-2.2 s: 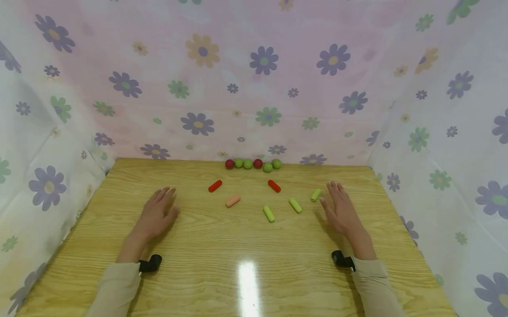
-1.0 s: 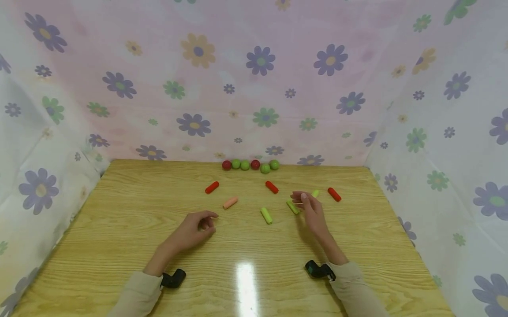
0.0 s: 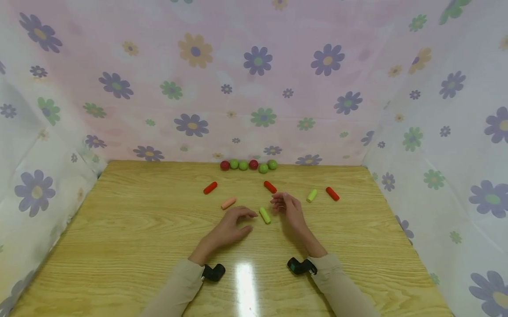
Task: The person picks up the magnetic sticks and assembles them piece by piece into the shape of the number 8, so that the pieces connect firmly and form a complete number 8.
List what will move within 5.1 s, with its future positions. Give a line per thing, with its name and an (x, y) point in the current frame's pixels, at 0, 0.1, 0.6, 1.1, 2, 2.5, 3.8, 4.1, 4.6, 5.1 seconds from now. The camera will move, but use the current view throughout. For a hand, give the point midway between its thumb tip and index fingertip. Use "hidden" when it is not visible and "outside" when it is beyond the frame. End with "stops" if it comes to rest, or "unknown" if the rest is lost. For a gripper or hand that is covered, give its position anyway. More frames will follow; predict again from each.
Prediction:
light green magnetic stick: (265, 215) (265, 215) (266, 216) (265, 218) (257, 216) (253, 210) (250, 200) (250, 199) (250, 196) (250, 194)
green magnetic ball: (272, 165) (272, 165) (272, 165) (272, 165) (272, 165) (273, 164) (283, 168) (283, 166) (278, 171) (270, 180)
left hand: (260, 223) (262, 221) (267, 216) (269, 218) (260, 217) (257, 212) (253, 202) (253, 200) (253, 197) (253, 194)
right hand: (284, 195) (284, 194) (288, 187) (288, 174) (278, 161) (278, 164) (287, 166) (286, 164) (283, 169) (277, 178)

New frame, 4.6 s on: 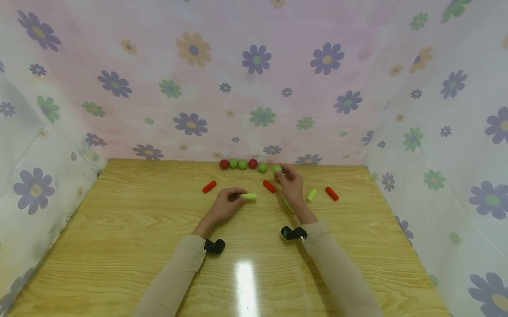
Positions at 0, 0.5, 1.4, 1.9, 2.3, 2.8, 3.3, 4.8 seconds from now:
green magnetic ball: (277, 170) (268, 179) (263, 189) (262, 190) stops
left hand: (251, 197) (251, 194) (250, 190) (251, 190) (250, 191) (250, 194) (249, 194) (231, 181)
right hand: (282, 168) (276, 177) (270, 187) (268, 187) (268, 189) (266, 191) stops

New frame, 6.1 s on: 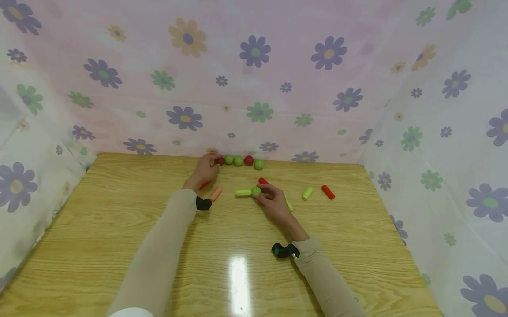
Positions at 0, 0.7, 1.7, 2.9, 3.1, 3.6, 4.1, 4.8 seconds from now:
red magnetic ball: (219, 160) (213, 162) (205, 163) (221, 179) (223, 184) (231, 194) (229, 194) (227, 192)
left hand: (224, 160) (218, 158) (213, 161) (226, 178) (228, 182) (236, 193) stops

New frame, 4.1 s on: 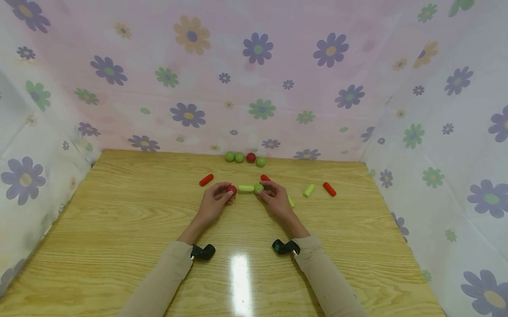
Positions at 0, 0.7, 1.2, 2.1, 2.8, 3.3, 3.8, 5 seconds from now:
left hand: (236, 188) (235, 187) (235, 187) (236, 187) (237, 188) (235, 188) (227, 188) (218, 184)

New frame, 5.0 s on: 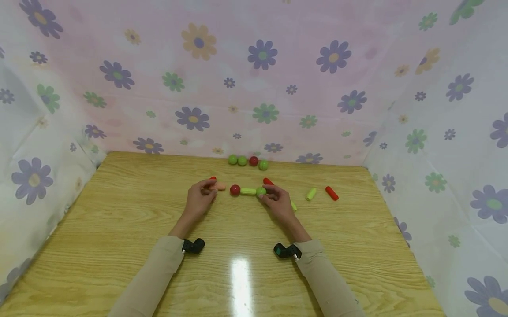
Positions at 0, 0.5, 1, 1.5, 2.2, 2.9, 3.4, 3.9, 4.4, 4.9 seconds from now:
peach magnetic stick: (219, 188) (218, 190) (216, 189) (217, 189) (222, 194) (226, 198) (230, 199) stops
left hand: (221, 186) (223, 188) (223, 185) (221, 187) (227, 193) (231, 198) (235, 200) stops

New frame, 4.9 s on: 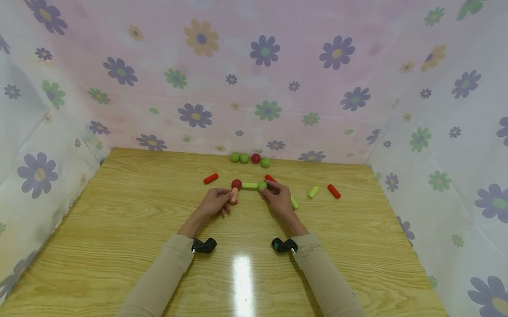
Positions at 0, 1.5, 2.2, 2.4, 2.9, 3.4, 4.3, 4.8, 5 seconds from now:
left hand: (238, 194) (236, 199) (227, 193) (229, 188) (230, 179) (233, 171) (240, 154) stops

